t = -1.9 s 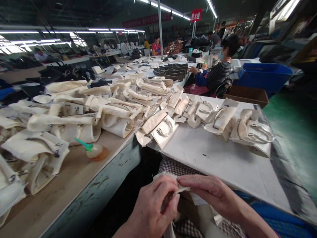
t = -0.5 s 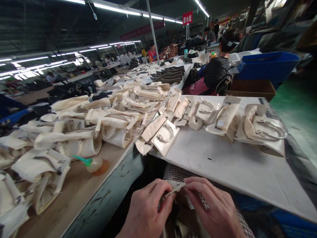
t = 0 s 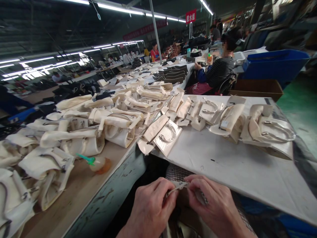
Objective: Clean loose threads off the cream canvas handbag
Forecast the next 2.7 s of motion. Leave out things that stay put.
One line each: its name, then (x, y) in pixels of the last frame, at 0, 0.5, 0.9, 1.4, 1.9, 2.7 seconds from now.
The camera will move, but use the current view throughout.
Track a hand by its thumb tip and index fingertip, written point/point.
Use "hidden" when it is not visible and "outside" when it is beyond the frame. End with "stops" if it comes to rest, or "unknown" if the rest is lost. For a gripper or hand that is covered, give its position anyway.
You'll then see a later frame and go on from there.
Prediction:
cream canvas handbag: (183, 217) (180, 216) (178, 219) (177, 221) (176, 222) (173, 223)
left hand: (173, 191)/(175, 196) (171, 190)/(171, 196) (174, 193)/(175, 194) (173, 187)/(175, 193) (170, 191)/(175, 194) (169, 189)/(169, 190)
right hand: (196, 188)/(193, 194) (190, 188)/(191, 194) (187, 189)/(186, 194) (186, 195)/(185, 185) (181, 195)/(173, 194) (167, 193)/(174, 196)

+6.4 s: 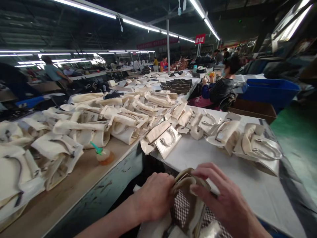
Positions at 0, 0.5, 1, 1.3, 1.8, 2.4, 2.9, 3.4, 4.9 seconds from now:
cream canvas handbag: (179, 213) (169, 210) (167, 210) (171, 209) (173, 214) (167, 213) (167, 210) (171, 205) (174, 201)
left hand: (171, 195)/(172, 201) (165, 197)/(168, 191) (164, 193)/(165, 187) (164, 190)/(166, 182) (162, 193)/(165, 192) (158, 192)/(158, 193) (154, 190)/(155, 195) (154, 188)/(156, 196) (175, 174)/(173, 183)
right hand: (197, 187)/(196, 180) (184, 178)/(187, 184) (179, 174)/(182, 181) (178, 171)/(179, 176) (177, 173)/(179, 178) (177, 172)/(179, 176) (177, 171)/(179, 176) (178, 170)/(180, 175) (184, 180)/(184, 182)

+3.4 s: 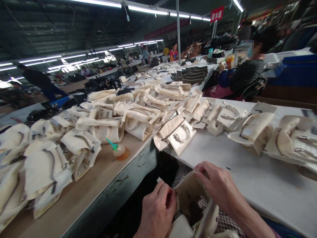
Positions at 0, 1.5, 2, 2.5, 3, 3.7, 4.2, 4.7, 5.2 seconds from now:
cream canvas handbag: (192, 212) (195, 207) (196, 209) (196, 208) (191, 209) (190, 205) (203, 209) (197, 206) (199, 203)
left hand: (171, 190)/(173, 198) (195, 176)/(192, 186) (193, 175)/(192, 185) (194, 175)/(191, 183) (200, 180)/(198, 176) (192, 167)/(196, 166) (171, 167)/(172, 173) (180, 166)/(183, 166) (184, 167)/(184, 172)
right hand: (197, 171)/(199, 177) (205, 184)/(206, 187) (207, 176)/(205, 182) (205, 175)/(203, 180) (203, 175)/(208, 178) (205, 207)/(213, 181) (214, 200)/(217, 203) (202, 186)/(197, 178) (200, 177)/(195, 174)

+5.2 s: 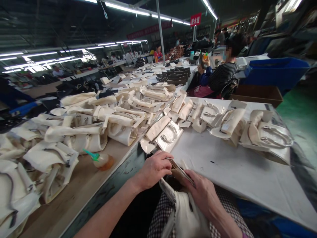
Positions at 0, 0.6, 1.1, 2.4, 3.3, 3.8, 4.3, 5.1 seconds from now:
cream canvas handbag: (185, 204) (192, 187) (182, 185) (157, 219) (157, 204) (159, 202) (158, 197) (155, 208)
left hand: (170, 170)/(170, 175) (171, 168)/(172, 171) (171, 183)/(170, 184) (140, 185)/(138, 193) (146, 167)/(147, 170) (150, 171)/(150, 176) (149, 167)/(152, 172) (150, 178)/(147, 183)
right hand: (185, 178)/(181, 175) (188, 168)/(187, 168) unknown

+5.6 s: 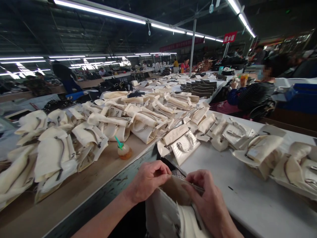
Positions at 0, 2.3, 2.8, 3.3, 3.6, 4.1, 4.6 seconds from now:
cream canvas handbag: (173, 210) hidden hidden (154, 210) (163, 206) (166, 205) (174, 206)

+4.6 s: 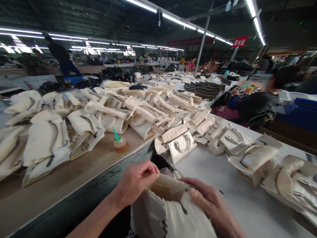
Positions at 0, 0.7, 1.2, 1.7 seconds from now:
cream canvas handbag: (167, 208) (168, 211) (167, 215) (162, 221)
right hand: (190, 187)/(181, 182) (187, 192)/(182, 184) (186, 198)/(180, 190) (188, 206)/(180, 208)

